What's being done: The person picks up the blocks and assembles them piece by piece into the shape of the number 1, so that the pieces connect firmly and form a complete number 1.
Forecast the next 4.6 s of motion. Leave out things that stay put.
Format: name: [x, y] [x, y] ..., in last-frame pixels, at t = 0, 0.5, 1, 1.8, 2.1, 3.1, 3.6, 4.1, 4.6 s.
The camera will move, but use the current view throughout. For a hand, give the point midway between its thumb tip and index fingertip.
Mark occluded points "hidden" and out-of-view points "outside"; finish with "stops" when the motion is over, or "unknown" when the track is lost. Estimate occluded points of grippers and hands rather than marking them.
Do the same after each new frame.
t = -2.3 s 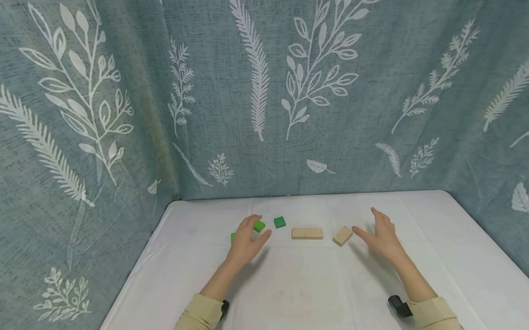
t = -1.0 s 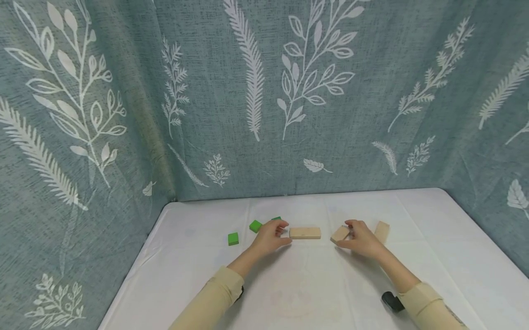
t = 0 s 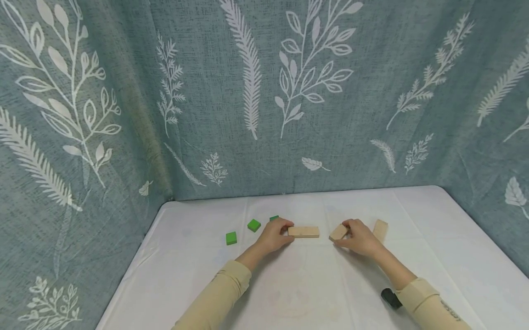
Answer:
long wooden block: [303, 232] [303, 232] [301, 234] [300, 244] [301, 250] [305, 284] [309, 303] [310, 308] [310, 309]
left hand: [283, 229] [283, 231] [280, 233] [279, 245] [280, 250] [282, 284] [286, 300] [288, 306] [287, 307]

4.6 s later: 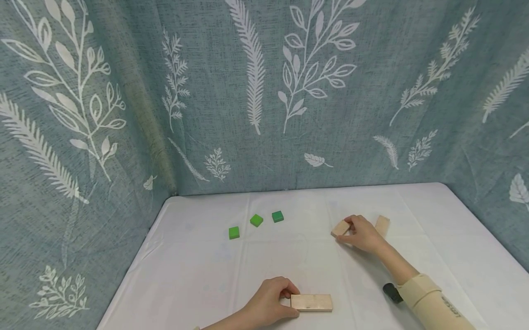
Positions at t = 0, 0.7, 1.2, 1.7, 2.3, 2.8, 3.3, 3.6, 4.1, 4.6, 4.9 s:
short wooden block: [341, 229] [341, 229] [341, 229] [340, 229] [338, 229] [333, 234] [323, 246] [317, 255] [311, 270] [310, 278] [309, 280]
right hand: [329, 228] [328, 228] [329, 228] [330, 229] [327, 228] [323, 234] [313, 245] [308, 253] [302, 266] [300, 273] [298, 275]

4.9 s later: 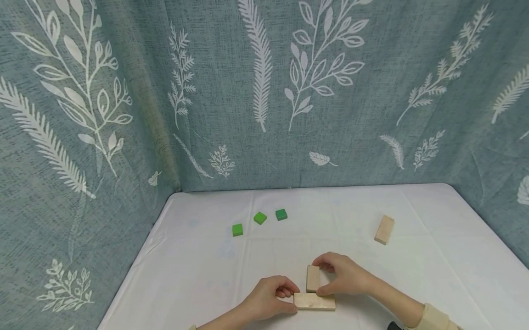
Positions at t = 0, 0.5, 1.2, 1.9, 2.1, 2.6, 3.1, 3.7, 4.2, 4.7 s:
right hand: [302, 274] [301, 274] [301, 274] [303, 268] [308, 262] [323, 243] [345, 225] [364, 216] [373, 218] [374, 222]

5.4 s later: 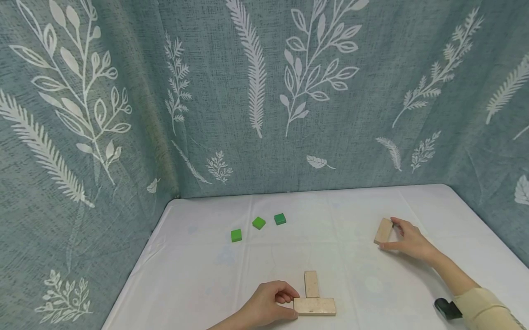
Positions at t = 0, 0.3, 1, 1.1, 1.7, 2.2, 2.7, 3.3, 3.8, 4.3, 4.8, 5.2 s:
long wooden block: [384, 232] [383, 232] [382, 230] [381, 230] [368, 229] [356, 231] [339, 236] [321, 245] [314, 249] [311, 251] stops
right hand: [371, 230] [372, 230] [370, 227] [370, 227] [357, 227] [345, 228] [329, 232] [311, 240] [304, 245] [301, 247] stops

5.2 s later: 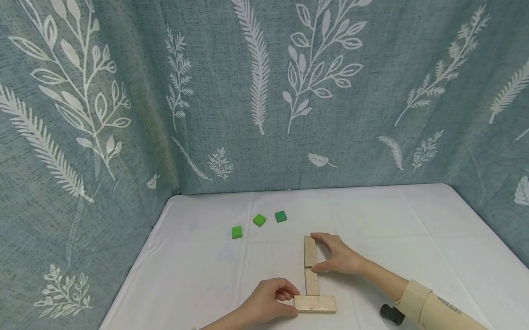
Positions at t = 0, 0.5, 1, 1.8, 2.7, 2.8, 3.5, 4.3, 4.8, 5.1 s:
right hand: [299, 247] [299, 247] [299, 247] [299, 247] [300, 240] [300, 240] [297, 236] [287, 225] [279, 220] [275, 217]

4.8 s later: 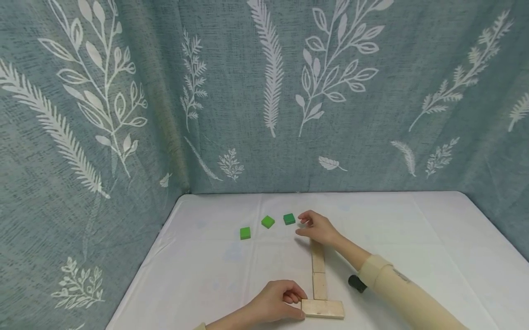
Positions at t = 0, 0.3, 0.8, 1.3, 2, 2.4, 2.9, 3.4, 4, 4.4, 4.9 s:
dark green square block: [289, 219] [289, 219] [289, 219] [289, 219] [286, 218] [287, 218] [291, 218] [298, 218] [309, 220] [313, 223] [316, 230]
right hand: [287, 222] [284, 219] [281, 218] [279, 218] [277, 218] [279, 218] [283, 217] [289, 216] [300, 219] [304, 222] [306, 228]

